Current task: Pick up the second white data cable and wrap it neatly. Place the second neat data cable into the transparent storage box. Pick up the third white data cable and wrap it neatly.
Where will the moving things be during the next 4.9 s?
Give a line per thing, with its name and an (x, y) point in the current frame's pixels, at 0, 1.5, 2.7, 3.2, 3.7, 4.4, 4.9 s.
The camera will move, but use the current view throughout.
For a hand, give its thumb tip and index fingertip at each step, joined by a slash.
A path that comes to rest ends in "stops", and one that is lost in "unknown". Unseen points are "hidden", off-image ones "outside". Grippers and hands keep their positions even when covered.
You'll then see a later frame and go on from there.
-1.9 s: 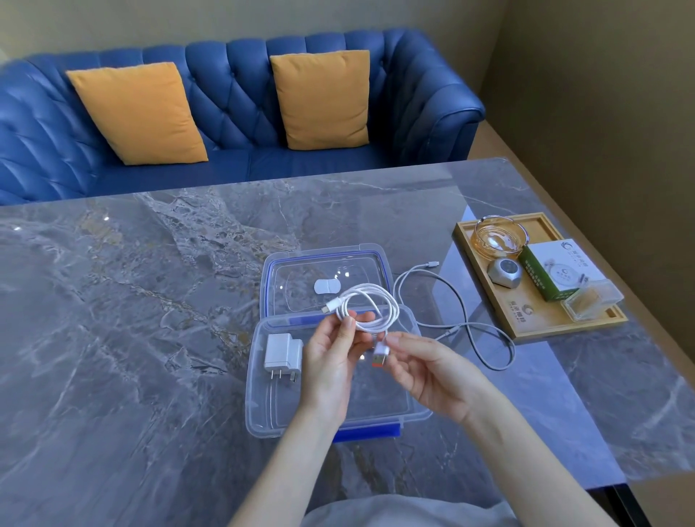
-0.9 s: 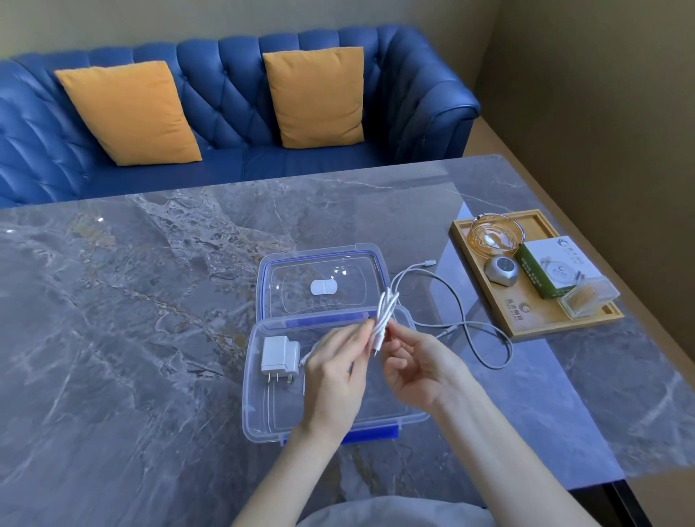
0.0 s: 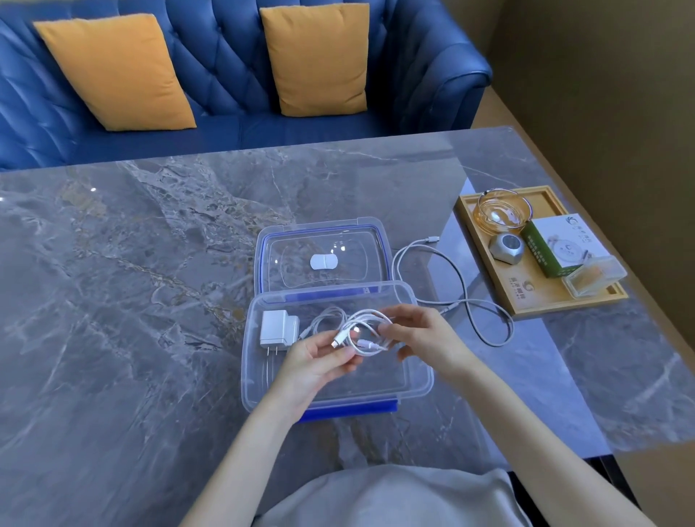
white data cable: (366, 331) (370, 330) (381, 337) stops
white data cable: (456, 296) (456, 296) (464, 294) (465, 285) (458, 233) (399, 262) (435, 301)
left hand: (355, 354)/(361, 338) (354, 340)/(352, 347) (439, 311)/(441, 298) (454, 294)/(448, 292) (494, 170)/(503, 190) (398, 159)/(411, 183) (380, 241)/(411, 248)
right hand: (379, 329)/(371, 321) (379, 344)/(381, 320) (494, 347)/(491, 343) (488, 340)/(490, 327) (431, 247)/(427, 225) (398, 275)/(426, 322) (402, 234)/(405, 259)

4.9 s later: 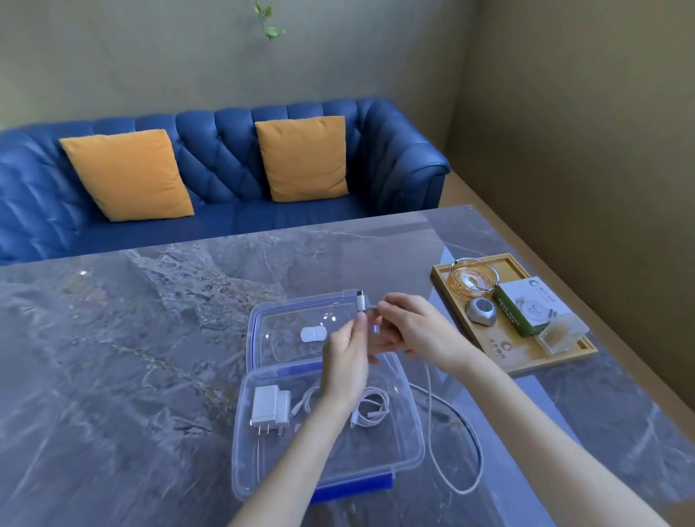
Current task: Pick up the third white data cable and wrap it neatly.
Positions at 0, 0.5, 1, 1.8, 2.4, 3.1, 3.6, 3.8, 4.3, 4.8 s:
white data cable: (413, 364) (368, 337) (381, 349) (372, 332) (379, 336) (366, 336) (346, 319) (338, 321) (349, 308) (374, 357)
left hand: (361, 312)/(388, 318) (345, 285)/(372, 283) (380, 295)/(416, 300) (374, 330)/(395, 343) (373, 297)/(411, 300) (364, 343)/(380, 362) (321, 312)/(346, 307) (304, 298)/(323, 289) (337, 272)/(369, 265) (376, 349)/(392, 361)
right hand: (379, 306)/(382, 328) (396, 383)/(366, 333) (378, 376)/(403, 387) (383, 333)/(386, 338) (392, 374)/(379, 375) (386, 329)/(378, 321) (374, 333)/(393, 345) (374, 354)/(397, 373) (378, 352)/(391, 381) (389, 326)/(395, 330)

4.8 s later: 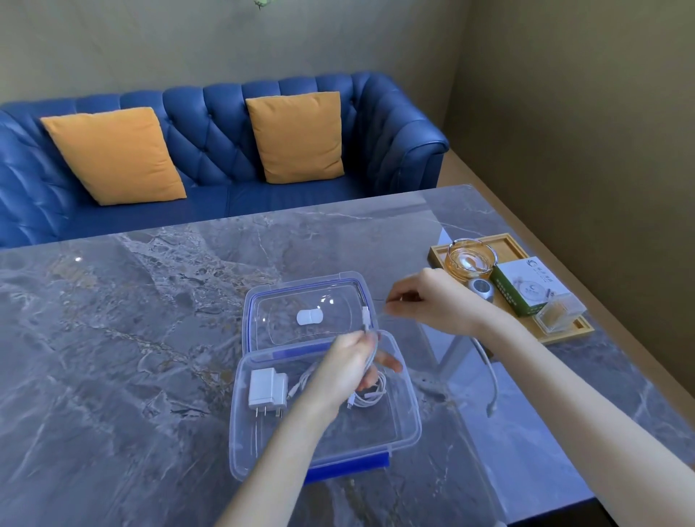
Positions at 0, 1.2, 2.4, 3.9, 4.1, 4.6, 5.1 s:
white data cable: (370, 339) (354, 342) (368, 347) (361, 339) (349, 335) (366, 350) (366, 356)
left hand: (372, 331)/(389, 343) (347, 321)/(370, 328) (339, 330)/(361, 360) (330, 327)/(348, 337) (320, 323)/(336, 332) (340, 324)/(349, 345) (342, 330)/(347, 356)
right hand: (385, 308)/(392, 312) (388, 311)/(372, 301) (374, 324)/(367, 313) (378, 306)/(368, 303) (399, 293)/(389, 289) (382, 341)/(377, 342) (383, 342)/(363, 341)

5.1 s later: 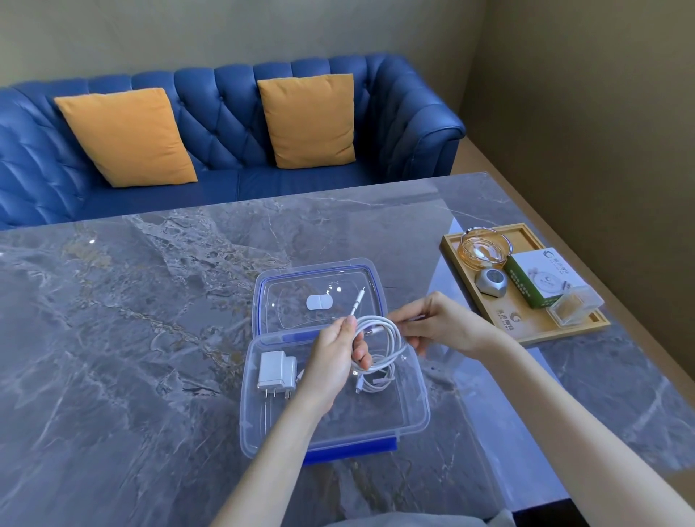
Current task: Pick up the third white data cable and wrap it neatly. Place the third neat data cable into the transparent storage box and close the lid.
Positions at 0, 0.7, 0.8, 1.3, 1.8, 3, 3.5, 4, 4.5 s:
white data cable: (377, 341) (368, 363) (368, 364) (347, 396) (324, 412) (329, 418) stops
clear box lid with blue seal: (319, 301) (319, 301) (319, 301) (319, 301) (319, 301) (319, 301) (319, 301) (320, 299) (331, 252)
left hand: (353, 315)/(358, 341) (354, 333)/(363, 351) (355, 332)/(364, 345) (343, 372)/(351, 380) (312, 402)/(313, 392) (280, 308)/(280, 299) (261, 289)/(257, 270) (250, 279)/(249, 283) (242, 248)/(240, 245)
right hand: (394, 328)/(375, 326) (361, 339)/(361, 326) (363, 336)/(355, 331) (343, 379)/(333, 352) (332, 397)/(339, 393) (368, 310)/(364, 307) (383, 311)/(392, 312) (392, 315)/(392, 315) (417, 267)/(408, 270)

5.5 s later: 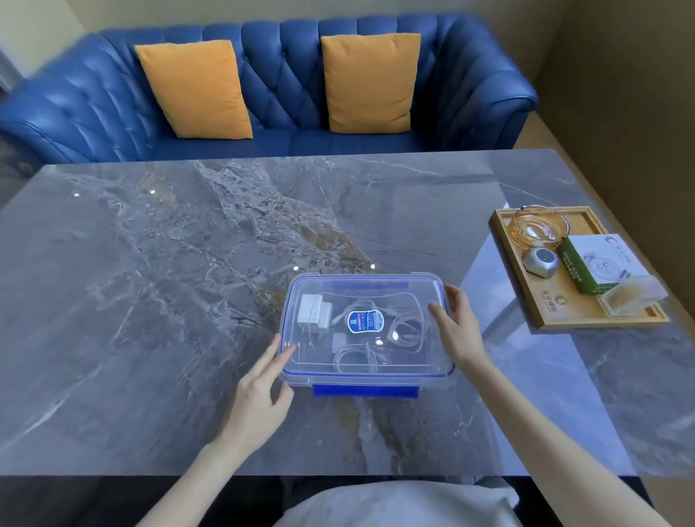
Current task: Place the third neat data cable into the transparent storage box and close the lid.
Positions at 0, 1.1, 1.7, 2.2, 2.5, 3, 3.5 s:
left hand: (285, 384)/(295, 345) (340, 281)/(323, 273) (340, 284)/(339, 269) (353, 334)/(353, 300) (352, 416)/(350, 353) (339, 411)/(352, 351) (351, 385)/(361, 337)
right hand: (432, 300)/(443, 286) (392, 286)/(396, 272) (393, 283)/(389, 270) (396, 287)/(395, 275) (390, 349)/(386, 335) (391, 408)/(378, 346) (387, 386)/(381, 363)

